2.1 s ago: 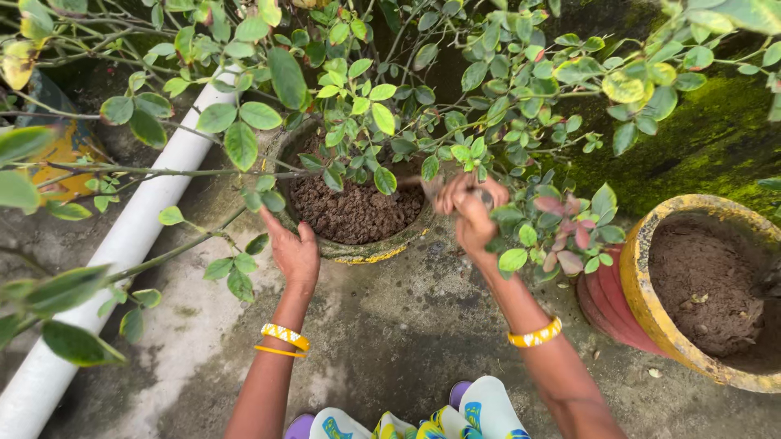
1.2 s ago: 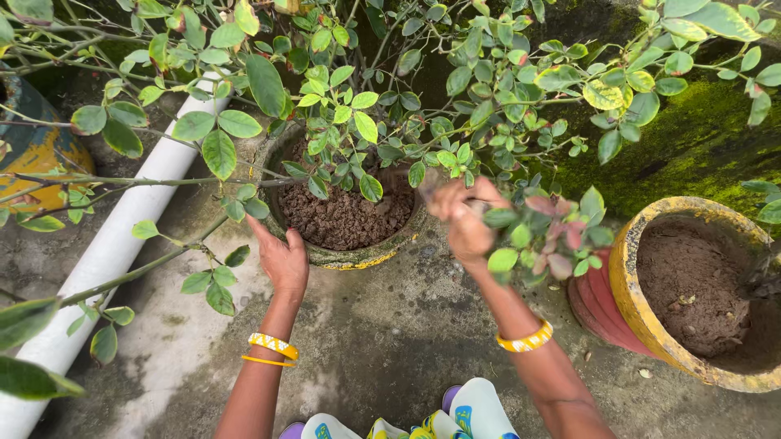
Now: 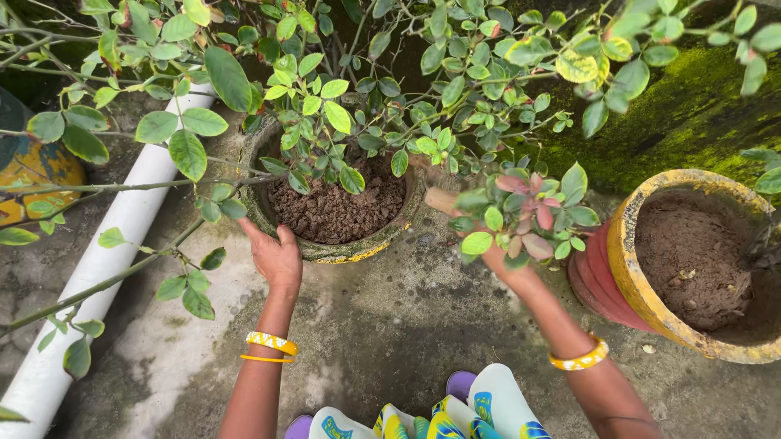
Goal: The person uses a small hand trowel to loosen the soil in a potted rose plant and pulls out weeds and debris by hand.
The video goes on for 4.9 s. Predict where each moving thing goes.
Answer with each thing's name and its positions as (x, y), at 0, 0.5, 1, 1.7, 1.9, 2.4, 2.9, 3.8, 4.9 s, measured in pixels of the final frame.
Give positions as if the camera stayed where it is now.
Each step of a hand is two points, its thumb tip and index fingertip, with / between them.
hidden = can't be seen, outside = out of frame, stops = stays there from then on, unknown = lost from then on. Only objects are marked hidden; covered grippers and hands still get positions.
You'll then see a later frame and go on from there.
small hand trowel with wooden handle: (423, 180) (421, 182) (408, 180) (400, 175) (420, 179) (420, 178) (406, 173) (420, 184) (403, 177)
right hand: (460, 214)/(466, 196) (465, 214)/(471, 200) (437, 203)/(441, 195) (427, 196)/(431, 179) (443, 220)/(447, 203) (462, 212)/(467, 200) (442, 189)/(447, 187) (449, 224)/(455, 202) (424, 200)/(430, 189)

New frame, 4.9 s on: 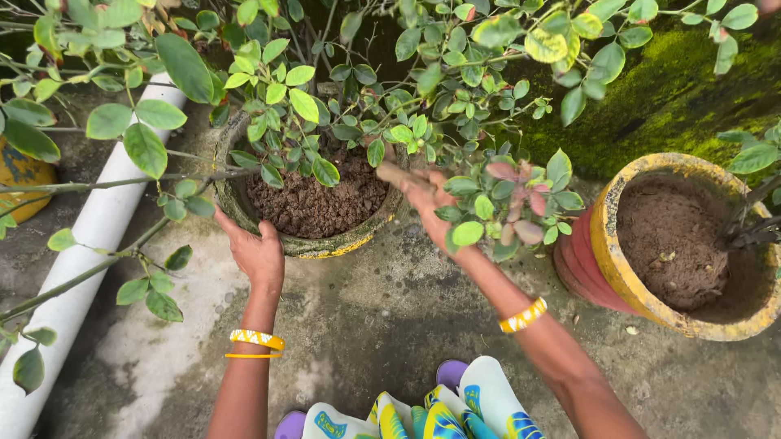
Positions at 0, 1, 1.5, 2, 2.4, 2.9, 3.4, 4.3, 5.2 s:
small hand trowel with wooden handle: (384, 169) (373, 186) (382, 188) (396, 183) (378, 176) (380, 187) (387, 200) (381, 179) (376, 178)
right hand: (406, 192)/(412, 180) (389, 221)/(393, 206) (395, 230)/(403, 211) (416, 230)/(422, 213) (397, 209)/(400, 196) (397, 225)/(404, 211) (407, 250)/(412, 233) (403, 201)/(407, 192) (399, 211)/(401, 198)

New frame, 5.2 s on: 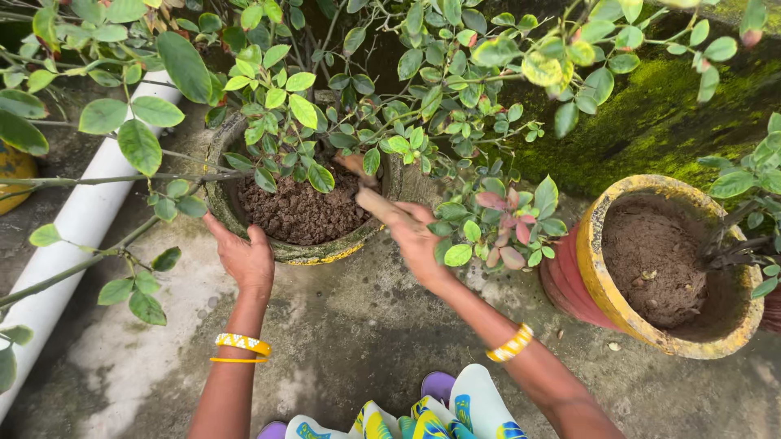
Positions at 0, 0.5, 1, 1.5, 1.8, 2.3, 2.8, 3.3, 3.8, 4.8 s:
small hand trowel with wooden handle: (367, 185) (373, 180) (382, 179) (385, 179) (364, 201) (372, 206) (377, 200) (373, 202) (346, 232) (332, 236)
left hand: (253, 233)/(196, 212) (249, 227)/(191, 204) (248, 229)/(191, 207) (247, 229)/(189, 206) (252, 230)/(194, 209) (251, 232)/(192, 212) (247, 229)/(186, 210) (248, 230)/(187, 209) (257, 222)/(191, 202) (343, 288)/(308, 250)
right hand: (390, 218)/(392, 205) (398, 216)/(400, 203) (408, 214)/(408, 203) (423, 214)/(423, 206) (394, 243)/(398, 229) (404, 241)/(409, 229) (414, 230)/(419, 222) (405, 235)/(409, 226) (345, 307)/(348, 269) (350, 263)/(350, 241)

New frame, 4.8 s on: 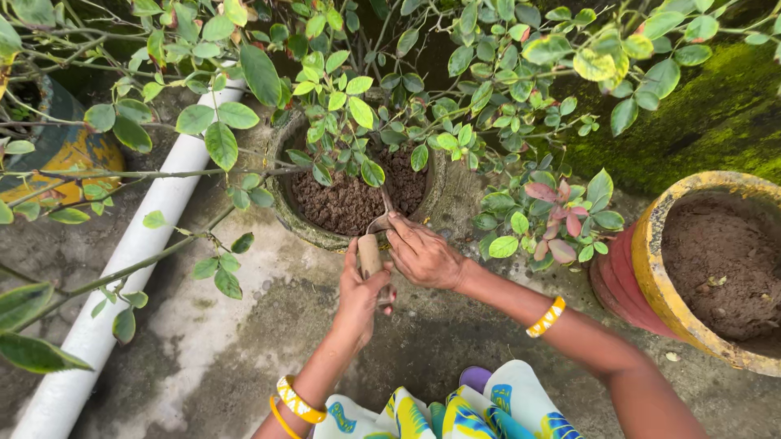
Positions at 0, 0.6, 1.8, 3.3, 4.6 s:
small hand trowel with wooden handle: (378, 226) (400, 222) (400, 238) (381, 259) (389, 252)
left hand: (389, 276)/(355, 238) (389, 301)/(378, 241) (409, 328)/(383, 260) (393, 330)/(368, 275) (409, 352)/(384, 291)
right hand: (395, 252)/(396, 230) (394, 249)/(387, 227) (384, 269)/(383, 254) (389, 293)/(382, 266) (398, 285)/(381, 265)

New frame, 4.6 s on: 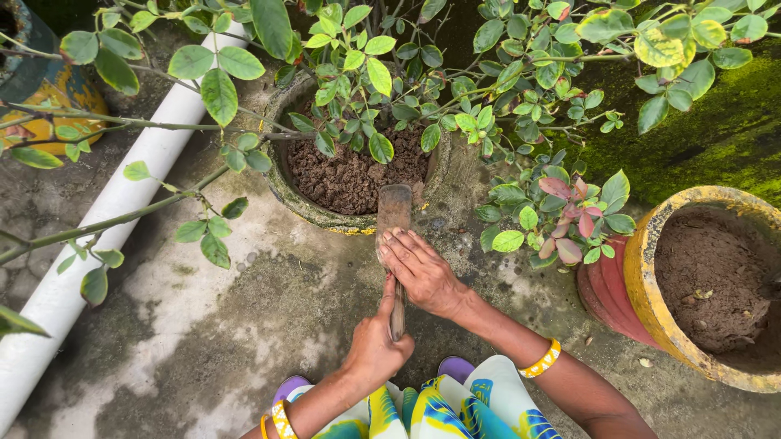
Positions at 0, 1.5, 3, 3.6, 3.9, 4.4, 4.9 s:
small hand trowel with wooden handle: (393, 234) (301, 209) (289, 124) (299, 125) (291, 125) (295, 116) (312, 113)
left hand: (401, 338)/(382, 274) (294, 298)/(278, 245) (279, 142)/(284, 125) (280, 153)/(278, 147) (283, 150)/(277, 157) (271, 144)/(273, 134) (295, 141)/(290, 128)
right hand: (398, 269)/(384, 247) (306, 244)/(296, 219) (316, 229)/(318, 218) (322, 228)/(319, 223) stops

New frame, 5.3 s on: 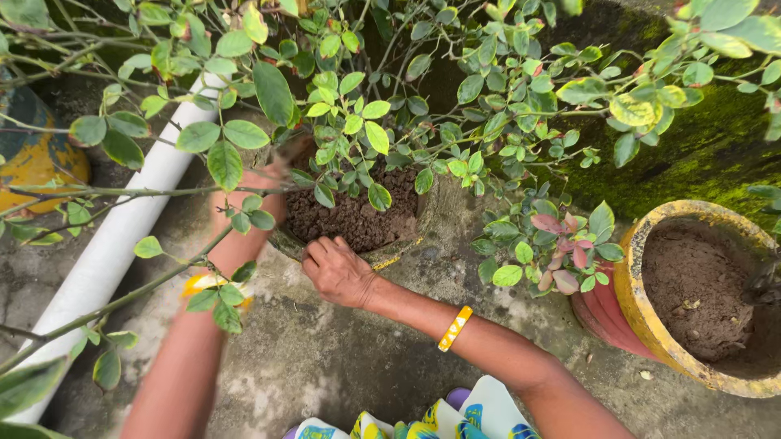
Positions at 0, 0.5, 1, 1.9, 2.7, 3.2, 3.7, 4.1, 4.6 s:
small hand trowel with wooden handle: (278, 168) (270, 174) (262, 175) (256, 175) (261, 175) (267, 170) (289, 173) (308, 165) (282, 178)
left hand: (270, 193)/(268, 190) (263, 193)/(260, 202) (260, 209)/(259, 210) (253, 217)/(245, 215) (258, 211)/(255, 212) (264, 201)/(258, 207) (284, 204)/(277, 197) (305, 184)/(294, 190) (277, 209)/(266, 208)

